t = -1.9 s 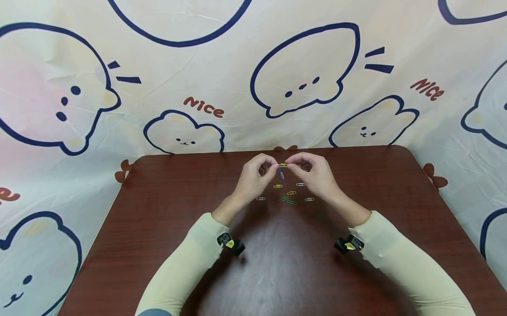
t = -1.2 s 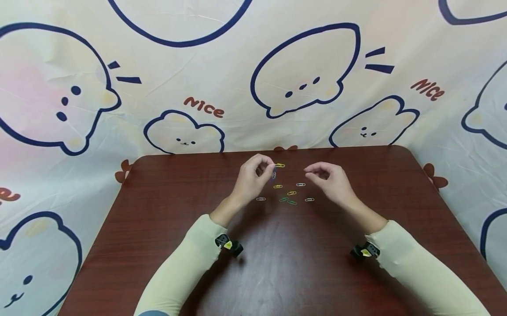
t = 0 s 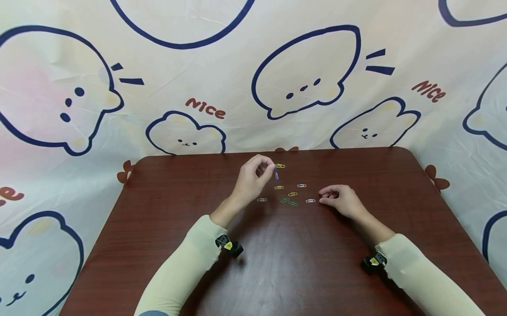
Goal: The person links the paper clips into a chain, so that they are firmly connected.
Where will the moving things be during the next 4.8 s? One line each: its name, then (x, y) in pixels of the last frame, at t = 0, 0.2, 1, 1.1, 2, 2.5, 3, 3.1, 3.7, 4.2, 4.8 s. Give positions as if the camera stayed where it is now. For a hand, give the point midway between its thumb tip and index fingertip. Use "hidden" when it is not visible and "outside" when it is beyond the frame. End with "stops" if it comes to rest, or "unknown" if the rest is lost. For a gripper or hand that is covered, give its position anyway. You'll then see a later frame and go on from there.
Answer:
white paper clip: (311, 201) (311, 201) (310, 201) (310, 201) (310, 200) (316, 189) (314, 180) (312, 178) (301, 168) (291, 164) (288, 165)
right hand: (315, 198) (314, 198) (307, 200) (306, 200) (307, 199) (313, 189) (311, 179) (310, 178) (298, 167) (289, 163) (286, 163)

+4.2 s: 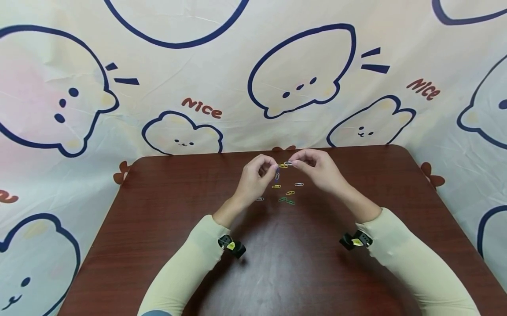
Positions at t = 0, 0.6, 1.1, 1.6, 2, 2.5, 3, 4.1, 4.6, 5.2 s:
paper clip chain: (279, 171) (281, 172) (280, 170) (281, 170) (282, 171) (289, 173) (287, 173) (280, 174) (276, 174) (275, 174)
right hand: (286, 162) (283, 162) (287, 164) (288, 162) (286, 162) (287, 162) (286, 163) (281, 165) (290, 166) (299, 173)

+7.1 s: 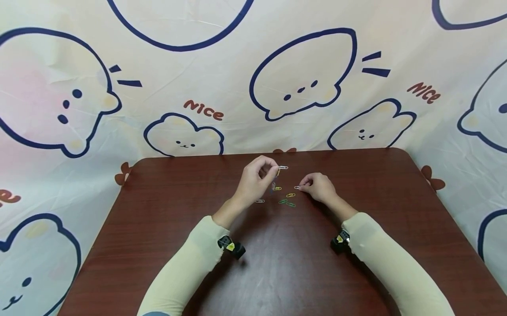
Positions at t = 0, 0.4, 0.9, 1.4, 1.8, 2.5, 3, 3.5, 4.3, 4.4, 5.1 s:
white paper clip: (299, 187) (299, 188) (301, 187) (305, 181) (308, 175) (305, 169) (292, 165) (286, 166) stops
right hand: (295, 188) (296, 188) (298, 187) (303, 181) (306, 175) (303, 170) (290, 166) (283, 166) (286, 164) stops

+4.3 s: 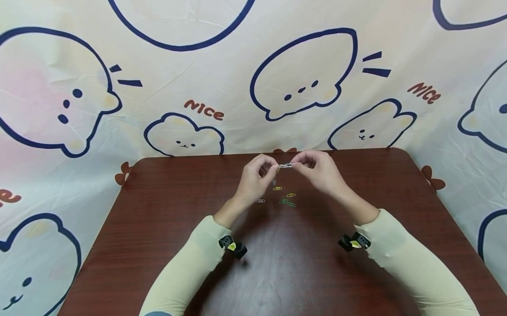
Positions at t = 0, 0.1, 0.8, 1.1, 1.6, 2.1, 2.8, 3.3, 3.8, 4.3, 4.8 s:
paper clip chain: (278, 173) (277, 173) (279, 174) (285, 176) (284, 176) (278, 179) (272, 179) (268, 183) (263, 184) (265, 183) (268, 181)
white paper clip: (288, 165) (289, 165) (289, 164) (289, 163) (287, 165) (282, 166) (277, 168) (272, 172) (267, 173) (269, 173) (271, 171)
left hand: (273, 167) (272, 167) (273, 169) (273, 170) (274, 168) (273, 167) (266, 169) (259, 173) stops
right hand: (287, 164) (288, 164) (287, 163) (287, 163) (286, 164) (280, 166) (286, 169) (296, 179) (296, 189) (289, 191) (286, 193)

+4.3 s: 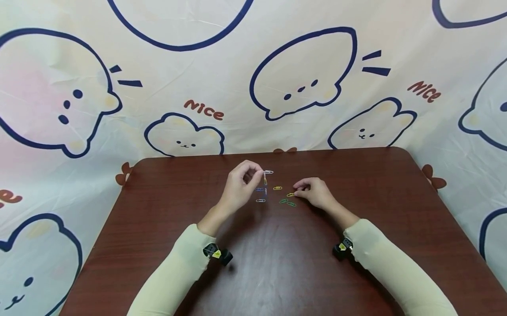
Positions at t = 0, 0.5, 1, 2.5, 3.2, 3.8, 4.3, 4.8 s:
yellow paper clip: (291, 194) (290, 195) (290, 196) (297, 178) (293, 171) (279, 166) stops
left hand: (257, 173) (259, 172) (258, 171) (259, 169) (262, 168) stops
right hand: (289, 191) (286, 193) (287, 196) (294, 178) (290, 171) (277, 165) stops

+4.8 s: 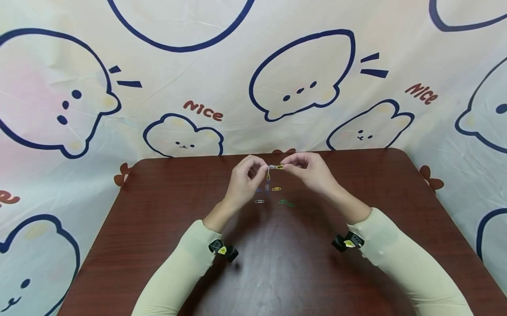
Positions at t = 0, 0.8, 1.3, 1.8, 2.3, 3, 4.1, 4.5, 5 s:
paper clip chain: (269, 177) (272, 179) (280, 182) (274, 181) (270, 182) (256, 182) stops
yellow paper clip: (280, 167) (280, 167) (281, 167) (277, 168) (273, 167) (260, 168) stops
left hand: (263, 167) (264, 173) (265, 172) (267, 170) (263, 168) (250, 169) stops
right hand: (277, 166) (278, 166) (279, 166) (276, 167) (272, 168) (289, 188) (289, 207) stops

